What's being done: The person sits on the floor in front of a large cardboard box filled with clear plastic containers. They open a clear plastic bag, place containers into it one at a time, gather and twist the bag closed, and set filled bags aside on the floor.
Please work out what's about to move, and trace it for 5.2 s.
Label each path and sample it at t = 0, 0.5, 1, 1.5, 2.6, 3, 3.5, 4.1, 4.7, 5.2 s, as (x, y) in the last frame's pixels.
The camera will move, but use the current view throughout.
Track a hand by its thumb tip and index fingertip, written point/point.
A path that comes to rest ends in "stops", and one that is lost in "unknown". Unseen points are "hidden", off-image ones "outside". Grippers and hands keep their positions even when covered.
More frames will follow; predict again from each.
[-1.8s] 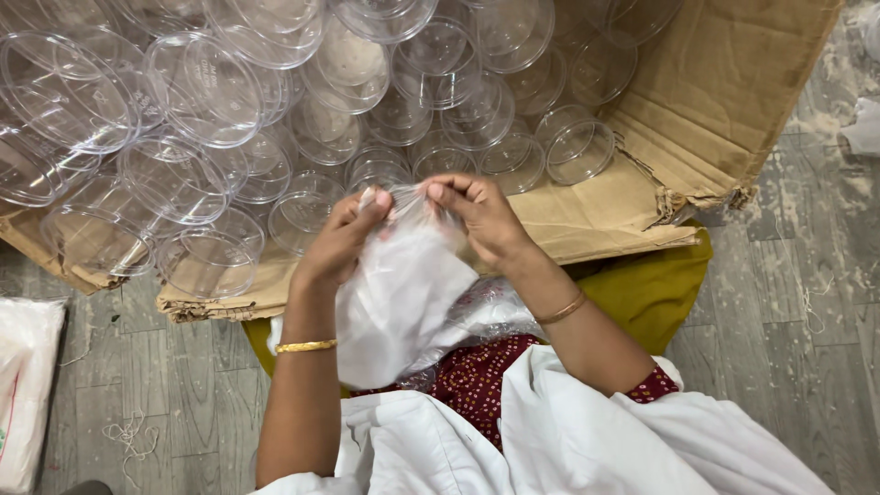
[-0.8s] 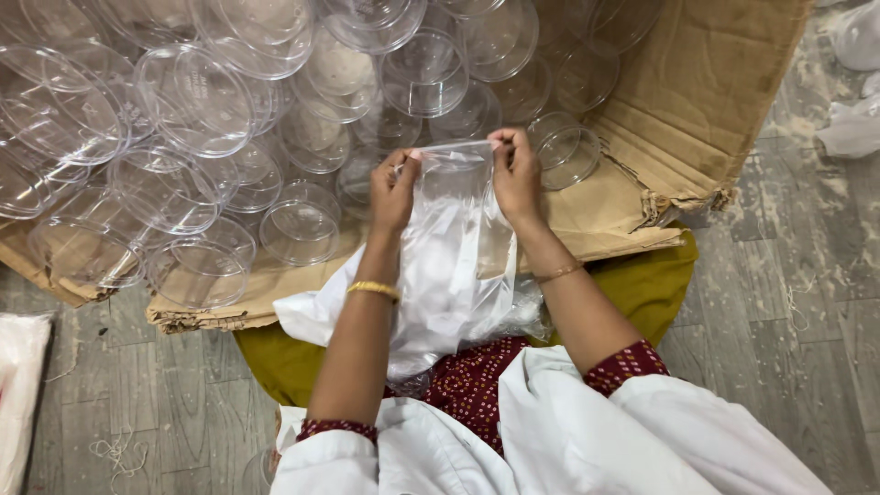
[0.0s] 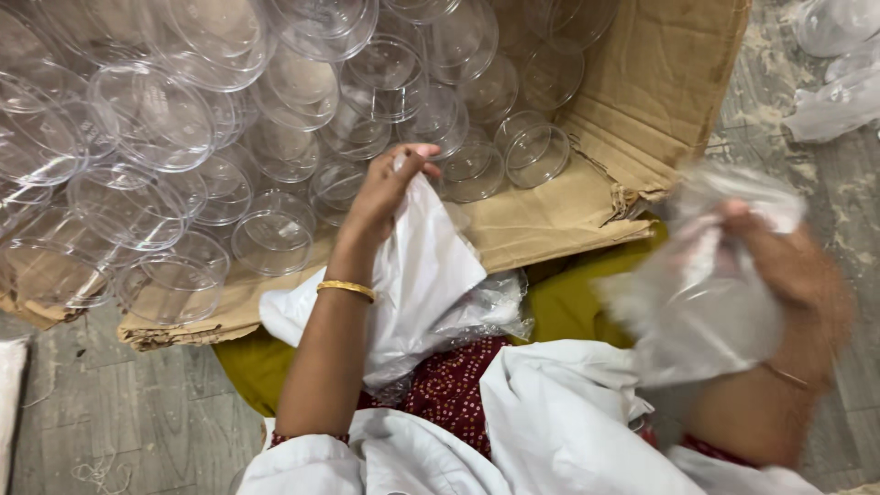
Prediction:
bunch of thin white plastic bags: (410, 275) (418, 263) (440, 255) (444, 252) (432, 272) (445, 306) (425, 280) (460, 249) (450, 254) (439, 271)
clear plastic bag: (708, 282) (836, 39) hidden hidden hidden hidden hidden hidden hidden hidden
clear plastic container: (722, 323) (836, 26) hidden hidden hidden hidden hidden hidden hidden hidden
clear plastic bag: hidden hidden hidden hidden (499, 150) (532, 210) (525, 219) (741, 205) hidden hidden
clear plastic container: (532, 148) (532, 148) (532, 148) (532, 148) (535, 157) (577, 236) (542, 241) (729, 222) hidden hidden
left hand: (427, 153)/(439, 154) (412, 137)/(440, 160) (434, 124)/(467, 151) (466, 162)/(469, 162) (512, 154)/(505, 140) (531, 205)/(530, 207) (540, 130)/(529, 135) (506, 162)/(513, 165) (487, 152)/(496, 164) (474, 160)/(476, 177)
right hand: (710, 203)/(688, 209) (820, 80)/(806, 76) (490, 201)/(500, 169) (493, 190)/(490, 184) (566, 131)/(560, 128) (626, 213)/(619, 202) (601, 160)/(562, 163) (796, 133)/(764, 152) (584, 160)/(578, 148) (517, 159)/(511, 161)

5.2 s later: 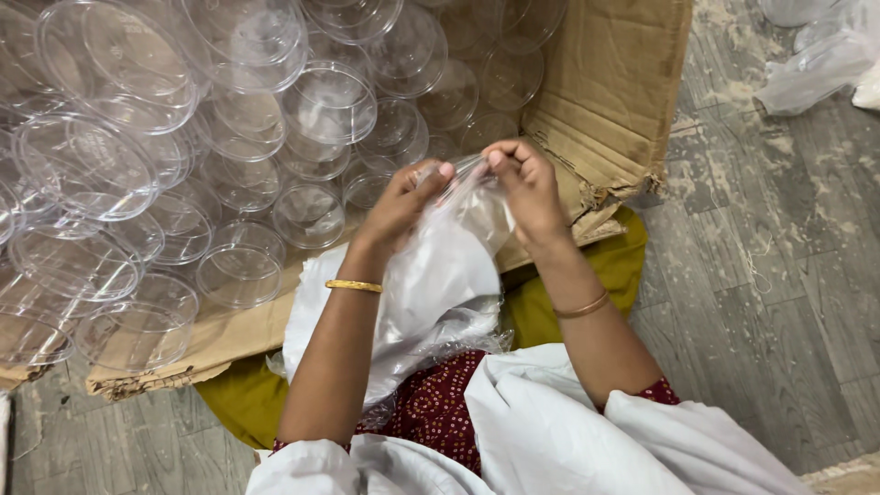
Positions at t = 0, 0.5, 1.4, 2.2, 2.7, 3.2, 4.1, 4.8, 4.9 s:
bunch of thin white plastic bags: (419, 282) (352, 280) (392, 293) (237, 334) (265, 323) (287, 323) (271, 354) (307, 364) (307, 361)
clear plastic bag: (454, 227) (412, 208) (451, 220) hidden hidden hidden hidden hidden hidden
clear plastic container: hidden (415, 132) (445, 164) hidden hidden hidden hidden hidden hidden
left hand: (443, 166)/(448, 183) (371, 163)/(363, 160) (400, 152)/(409, 150) (111, 286)/(88, 281) (173, 281)/(101, 279) (216, 253)/(203, 240) (136, 317)/(205, 284) (200, 310)/(233, 317) (171, 322)/(202, 327)
right hand: (486, 162)/(481, 164) (452, 107)/(446, 103) (479, 132)/(471, 131) unknown

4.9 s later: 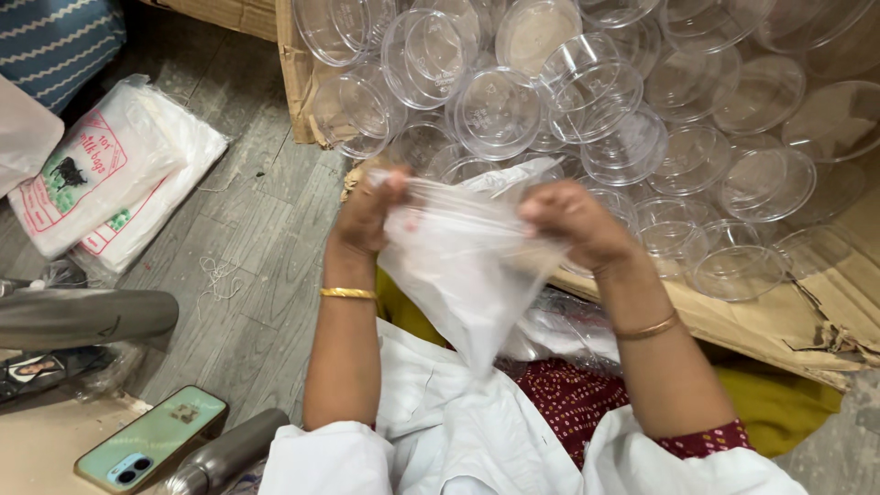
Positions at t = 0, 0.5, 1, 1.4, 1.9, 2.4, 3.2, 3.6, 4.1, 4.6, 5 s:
bunch of thin white plastic bags: (465, 282) (470, 238) (441, 274) (440, 284) (427, 265) (454, 289) (398, 291) (481, 255) (534, 272) (531, 281) (523, 304)
clear plastic bag: (470, 247) (511, 176) (457, 220) (442, 235) (841, 352) outside hidden hidden hidden hidden hidden
clear plastic container: (496, 113) (496, 113) (465, 179) (446, 263) (820, 341) hidden hidden hidden hidden hidden hidden
left hand: (406, 178)/(411, 197) (450, 116)/(447, 125) (410, 148)/(426, 153) (421, 146)/(431, 164) (429, 184)/(402, 148) (479, 217)/(481, 160) (426, 230)/(425, 213) (532, 154)/(546, 168) (528, 132)/(567, 167) (538, 151)/(564, 163) (559, 189)/(544, 188)
right hand: (521, 202)/(531, 222) (535, 66)/(523, 56) (518, 132)/(509, 127) (464, 176)/(444, 197) outside outside (643, 196)/(681, 144) (607, 206)/(675, 131) (581, 241)/(532, 216) (577, 208)/(579, 196) (609, 199)/(597, 194)

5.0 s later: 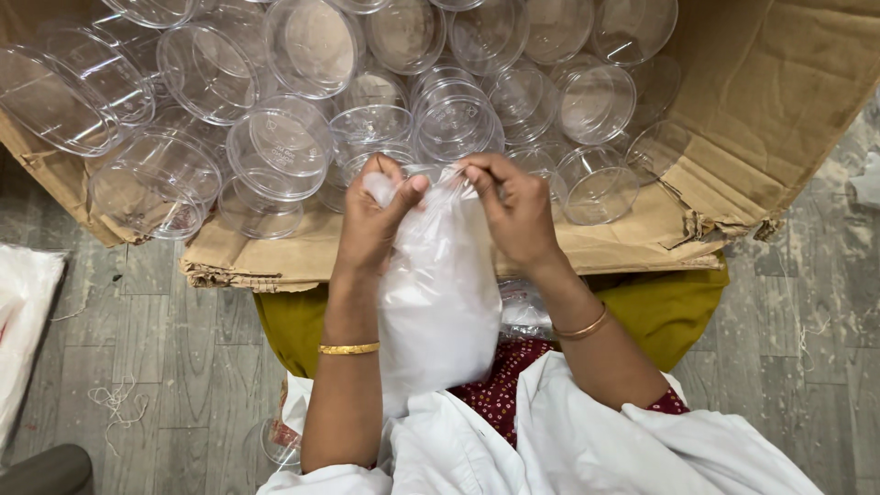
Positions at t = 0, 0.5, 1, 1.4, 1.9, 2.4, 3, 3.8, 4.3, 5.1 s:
bunch of thin white plastic bags: (433, 302) (408, 283) (415, 283) (427, 281) (410, 288) (377, 288) (406, 295) (424, 306) (434, 281) (434, 296)
clear plastic bag: (440, 247) (469, 201) (512, 192) (500, 225) (468, 283) (833, 232) hidden hidden hidden hidden
clear plastic container: (457, 127) (457, 127) (519, 172) (503, 181) (475, 319) (827, 234) hidden hidden hidden hidden
clear plastic container: hidden hidden hidden hidden hidden (515, 103) (515, 103) (534, 96) (525, 111) (525, 111)
clear plastic container: (280, 148) (280, 148) (280, 148) (280, 148) (280, 148) (274, 146) (314, 171) stops
left hand: (420, 179)/(408, 182) (409, 150)/(395, 151) (480, 140)/(478, 122) (468, 136)/(460, 148) (448, 123)/(440, 139) (346, 171)/(336, 134) (387, 185)/(387, 167) (474, 170)/(492, 125) (402, 141)/(453, 156) (427, 179)/(430, 187)
right hand: (467, 173)/(457, 170) (547, 124)/(542, 120) (580, 139)/(568, 131) (552, 153)/(538, 148) (483, 203)/(449, 201) (846, 197)/(845, 194) (796, 111)/(777, 103) (546, 118)/(584, 85) (444, 208)/(457, 142) (452, 212)/(449, 196)

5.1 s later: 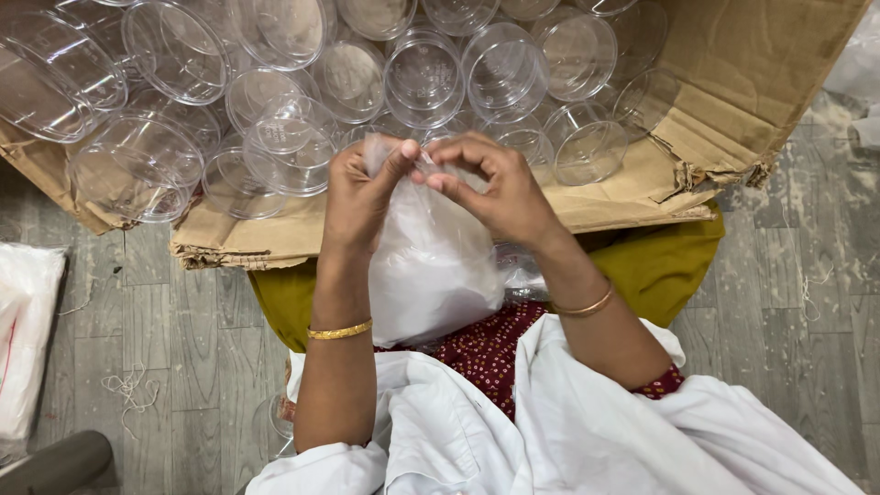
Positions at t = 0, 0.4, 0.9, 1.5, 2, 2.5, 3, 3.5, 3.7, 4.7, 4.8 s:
bunch of thin white plastic bags: (426, 268) (401, 290) (412, 291) (425, 280) (407, 266) (465, 256) (448, 244) (462, 238) (457, 235) (441, 239) (431, 240)
clear plastic bag: (433, 227) (409, 256) (442, 269) (446, 239) (456, 225) (725, 268) outside outside stops
clear plastic container: (451, 175) (451, 175) (451, 175) (446, 165) (452, 153) (723, 291) outside hidden hidden hidden hidden
clear plastic bag: hidden hidden hidden hidden hidden hidden hidden hidden (510, 203) (514, 172) (512, 161)
left hand: (411, 150)/(414, 159) (354, 177)/(365, 186) (360, 174)/(367, 199) (405, 143)/(408, 143) (404, 112)/(394, 140) (506, 124)/(513, 135) (476, 126)/(487, 141) (489, 99)/(510, 119) (500, 123)/(510, 122) (471, 107)/(459, 117) (464, 93)/(444, 88)
right hand: (437, 182)/(434, 166) (519, 207)/(510, 241) (533, 195)/(515, 205) (496, 148)/(493, 140) (485, 119)/(463, 122) (788, 193)/(735, 190) outside (595, 153)/(599, 118) (528, 158)/(526, 139) (624, 95)/(612, 95) (576, 55)/(565, 55)

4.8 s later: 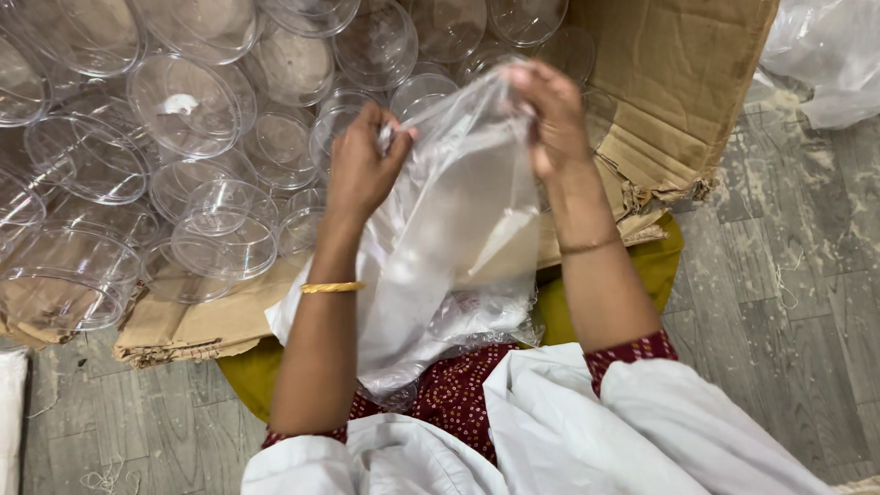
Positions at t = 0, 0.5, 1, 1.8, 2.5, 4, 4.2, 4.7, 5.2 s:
bunch of thin white plastic bags: (399, 282) (403, 292) (389, 304) (348, 282) (389, 287) (436, 294) (432, 277) (444, 284) (417, 284)
clear plastic bag: (467, 193) (472, 215) (452, 227) (815, 144) (833, 40) stops
clear plastic container: (426, 110) (470, 165) (461, 216) (822, 151) hidden hidden hidden hidden hidden
clear plastic bag: hidden hidden hidden hidden hidden (478, 259) (523, 230) (489, 131) (529, 204)
clear plastic container: (528, 173) (528, 173) (528, 173) (528, 173) (528, 173) (528, 173) (528, 173) (529, 164) (542, 229)
left hand: (408, 132)/(388, 130) (426, 146)/(438, 137) (421, 145)/(416, 173) (233, 148)/(275, 146) (344, 161)/(370, 172) (441, 169)/(438, 191) (488, 156)/(475, 144) (479, 161)/(468, 124) (479, 123)/(493, 134)
right hand: (513, 80)/(502, 82) (523, 128)/(511, 127) (484, 179)/(462, 189) (879, 134)/outside (814, 62)/(800, 55) (590, 201)/(573, 211) (588, 147)/(584, 139) (558, 155)/(559, 140) (524, 180)/(492, 184)

